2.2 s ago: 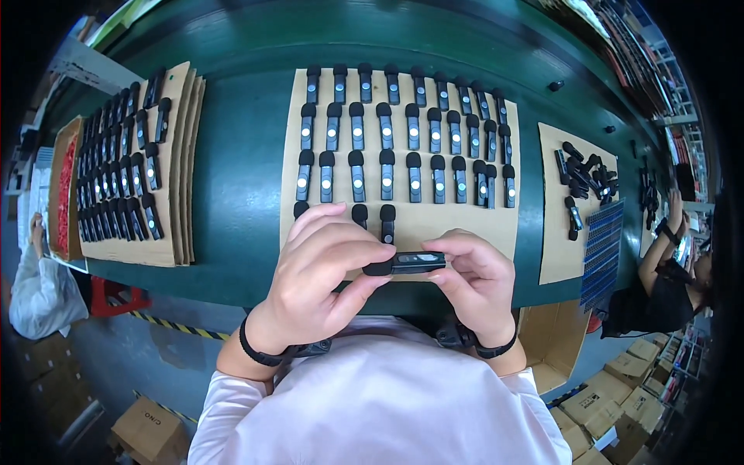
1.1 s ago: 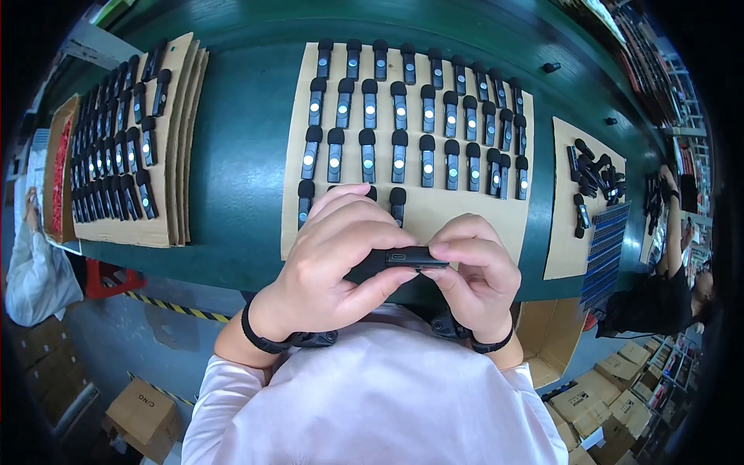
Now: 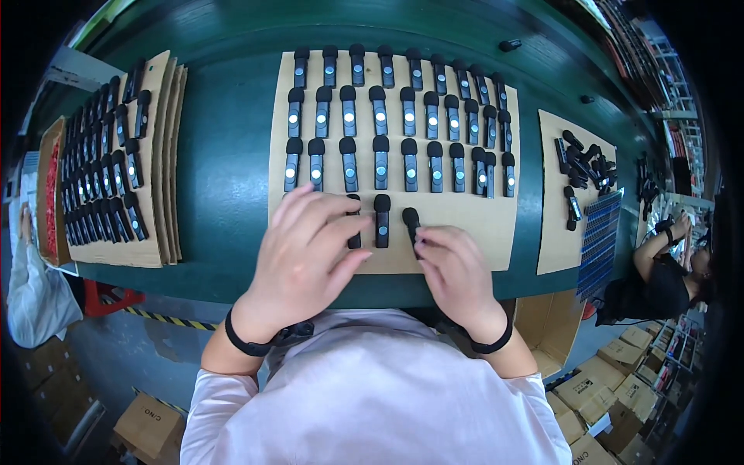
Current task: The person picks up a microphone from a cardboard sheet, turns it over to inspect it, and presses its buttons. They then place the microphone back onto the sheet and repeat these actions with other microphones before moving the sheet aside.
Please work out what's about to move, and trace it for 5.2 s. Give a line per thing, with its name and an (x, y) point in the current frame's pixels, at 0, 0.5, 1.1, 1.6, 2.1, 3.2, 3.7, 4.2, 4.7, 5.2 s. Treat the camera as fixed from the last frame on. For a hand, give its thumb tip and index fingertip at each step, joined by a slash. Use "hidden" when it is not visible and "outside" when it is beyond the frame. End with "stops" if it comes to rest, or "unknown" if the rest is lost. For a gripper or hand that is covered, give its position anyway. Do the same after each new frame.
black clip-on microphone: (414, 232) (410, 216) stops
black clip-on microphone: (509, 45) (509, 45) (509, 45) (481, 13) (419, 244) (393, 275) (442, 232) (434, 220) stops
black clip-on microphone: (587, 99) (587, 99) (587, 99) (587, 99) (587, 99) (587, 99) (587, 99) (587, 99) (587, 99) (487, 37)
left hand: (358, 252)/(362, 222) (275, 228)/(268, 207) (233, 211)/(231, 194) (241, 216)/(242, 202) (397, 263)/(402, 211) (388, 276)/(398, 251) (356, 250)/(355, 227) (316, 235)/(312, 214) (313, 226)/(310, 207) (310, 220)/(307, 205)
right hand: (422, 260)/(422, 247) (416, 255)/(413, 239) (536, 75)/(534, 60) (488, 32)/(485, 22) (441, 261)/(444, 230) (406, 279)/(417, 251) (449, 248)/(456, 235) (436, 252)/(437, 241) (535, 129)/(536, 110) (497, 45)/(495, 36)

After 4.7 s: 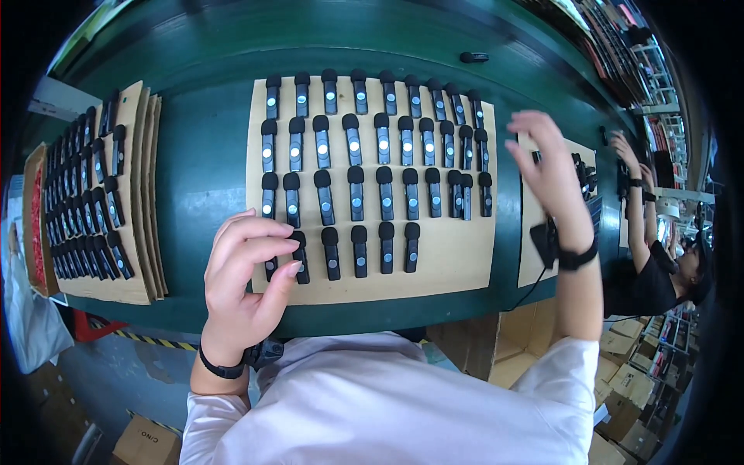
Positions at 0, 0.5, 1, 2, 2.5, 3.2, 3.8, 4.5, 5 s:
black clip-on microphone: (473, 57) (465, 51) (457, 237) (389, 314) (417, 300) (435, 256) (437, 243) stops
black clip-on microphone: (554, 216) (554, 216) (554, 216) (554, 216) (554, 216) (554, 216) (554, 216) (549, 215) (482, 279)
left hand: (293, 263)/(289, 246) (289, 259)/(285, 245) (352, 282)/(352, 253) (387, 314)/(388, 292) (398, 304)/(408, 281) (404, 287)/(415, 265) (402, 285)/(414, 267) (404, 285)/(415, 269) (426, 306)/(443, 275)
right hand: (515, 145)/(516, 127) (476, 57)/(475, 48) (480, 247)/(480, 220) (408, 309)/(413, 291) (416, 306)/(426, 289) (433, 285)/(436, 275) (537, 229)/(547, 218) (548, 227)/(552, 219) (486, 285)/(492, 266)

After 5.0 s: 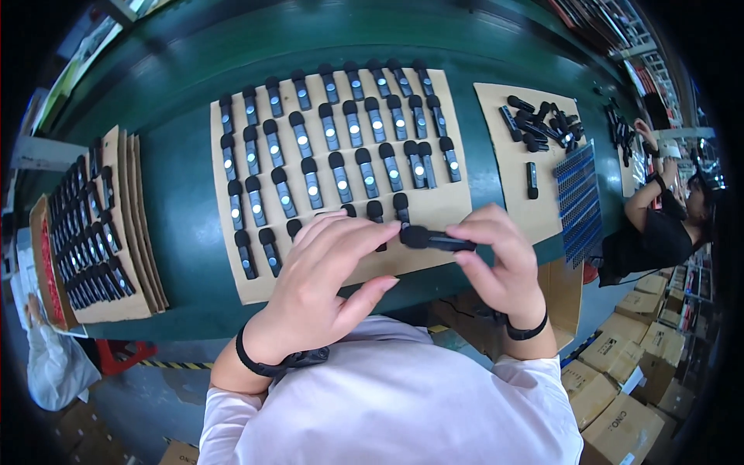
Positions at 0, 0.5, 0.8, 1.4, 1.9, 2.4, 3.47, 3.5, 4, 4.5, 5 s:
black clip-on microphone: (437, 241) (385, 267) (379, 273) (377, 271) (422, 249) (428, 235) (426, 210) stops
black clip-on microphone: (531, 180) (531, 180) (531, 180) (531, 180) (531, 180) (531, 180) (501, 190) (493, 192) (397, 263) (390, 259) (383, 258)
left hand: (389, 279)/(394, 243) (373, 285)/(375, 248) (377, 288)/(378, 253) (378, 284)/(384, 256) (389, 269)/(395, 242) (382, 263)/(386, 239) (375, 264)/(380, 241) (377, 265)/(380, 241) (392, 279)/(390, 245) (389, 271)/(387, 250) (384, 270)/(383, 248)
right hand: (457, 249)/(455, 227) (405, 278)/(410, 247) (399, 281)/(405, 250) (399, 282)/(402, 254) (429, 260)/(433, 242) (439, 263)/(437, 253) (510, 206)/(515, 196) (504, 210)/(509, 198) (427, 267)/(434, 248) (404, 262)/(413, 227) (402, 257)/(407, 225)

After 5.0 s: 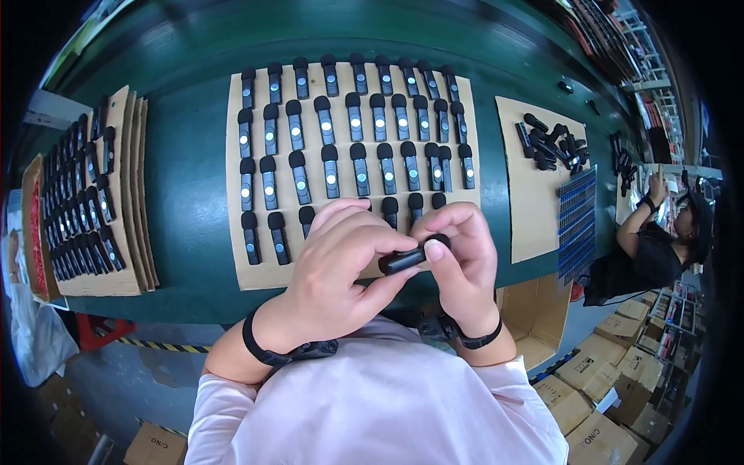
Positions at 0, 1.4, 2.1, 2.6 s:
black clip-on microphone: (414, 255) (473, 214) stops
left hand: (400, 267)/(405, 245) (323, 257)/(326, 243) (279, 234)/(282, 225) (271, 240)/(277, 232)
right hand: (421, 256)/(430, 225) (459, 243)/(463, 236) (486, 320)/(489, 315) (502, 334)/(500, 331)

